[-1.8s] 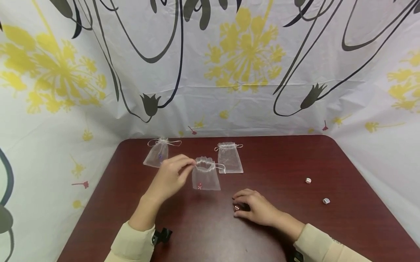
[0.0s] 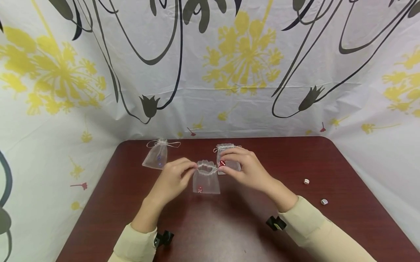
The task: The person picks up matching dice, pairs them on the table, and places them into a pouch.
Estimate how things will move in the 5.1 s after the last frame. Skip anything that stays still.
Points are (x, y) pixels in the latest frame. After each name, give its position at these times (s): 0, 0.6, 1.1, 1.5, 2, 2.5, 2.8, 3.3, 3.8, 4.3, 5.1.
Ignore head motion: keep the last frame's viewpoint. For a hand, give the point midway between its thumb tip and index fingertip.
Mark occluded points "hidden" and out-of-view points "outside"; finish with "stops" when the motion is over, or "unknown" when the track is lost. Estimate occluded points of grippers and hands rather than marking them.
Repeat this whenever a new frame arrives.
sheer white drawstring pouch: (206, 179) (208, 181) (206, 178) (206, 175) (202, 172) (195, 170) (190, 167) (187, 156) stops
red die: (222, 164) (215, 178) (209, 189) (211, 183) (206, 180) (199, 178) (195, 175) (192, 167) stops
left hand: (201, 169) (204, 170) (201, 167) (193, 164) (182, 160) (176, 158) (174, 152) (174, 143) (177, 142) (198, 155) (228, 176)
right hand: (223, 166) (214, 164) (224, 174) (230, 167) (233, 163) (222, 159) (217, 158) (211, 145) (218, 135) (241, 145) (280, 155)

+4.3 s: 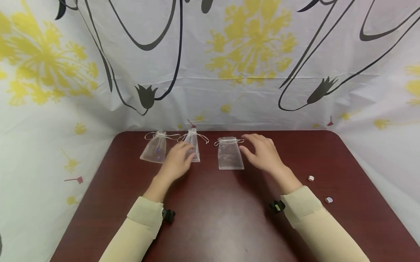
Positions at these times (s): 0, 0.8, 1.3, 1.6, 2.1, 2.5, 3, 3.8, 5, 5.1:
white die: (311, 178) (311, 178) (311, 178) (311, 178) (313, 179) (313, 180) (295, 181) (253, 197) (228, 215) (228, 215)
left hand: (199, 151) (230, 173) (230, 177) stops
right hand: (245, 141) (286, 152) (319, 163) (316, 171) (315, 179) (316, 181) (297, 181) (255, 199) (236, 215) (243, 211)

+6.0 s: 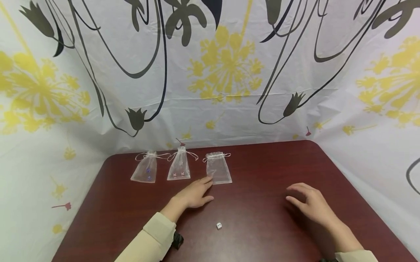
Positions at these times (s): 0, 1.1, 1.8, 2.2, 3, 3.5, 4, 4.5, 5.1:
white die with blue pips: hidden hidden (309, 198) (290, 197) (245, 214) (238, 221) stops
right hand: (290, 194) (311, 201) (304, 198) (287, 198) (242, 218) (234, 224) (233, 225) (237, 196) (230, 184)

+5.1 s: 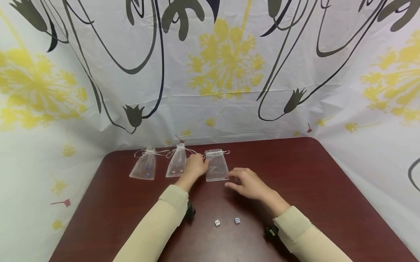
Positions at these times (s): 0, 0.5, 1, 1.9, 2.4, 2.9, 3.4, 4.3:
sheer white drawstring pouch: (217, 165) (216, 165) (220, 168) (217, 172) (211, 177) (208, 179) (207, 176) (206, 176)
left hand: (209, 162) (210, 163) (215, 162) (211, 167) (203, 173) (200, 175) (200, 173) (203, 171)
right hand: (229, 182) (235, 180) (237, 179) (233, 166) (228, 164) (224, 170) (222, 168) (220, 169)

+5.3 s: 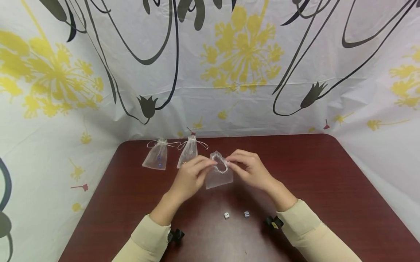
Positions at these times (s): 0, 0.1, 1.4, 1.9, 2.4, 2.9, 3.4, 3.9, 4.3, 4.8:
white die: (226, 215) (226, 215) (226, 215) (226, 215) (225, 215) (223, 203) (219, 186) (220, 162) (220, 171) (220, 182)
right hand: (229, 163) (230, 164) (229, 197) (227, 210) (228, 218) (226, 206) (222, 189) (222, 164) (221, 165) (234, 170)

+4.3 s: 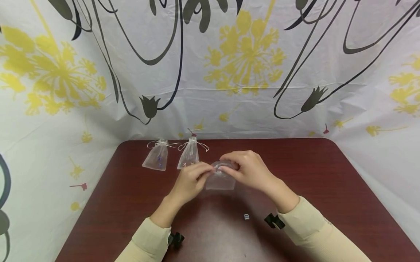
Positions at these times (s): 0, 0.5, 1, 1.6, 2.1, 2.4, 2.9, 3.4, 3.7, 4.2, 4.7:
white die: (222, 172) (221, 183) (221, 182) (221, 183) (222, 183) (222, 184) (222, 184) (222, 184) (224, 184) (226, 186) (222, 187)
white die with blue pips: (247, 216) (247, 216) (247, 216) (247, 216) (246, 216) (245, 214) (247, 193) (243, 178) (238, 169) (227, 163) (218, 187)
right hand: (223, 166) (236, 171) (242, 188) (247, 209) (248, 216) (248, 217) (249, 196) (246, 182) (241, 173) (230, 165) (234, 164)

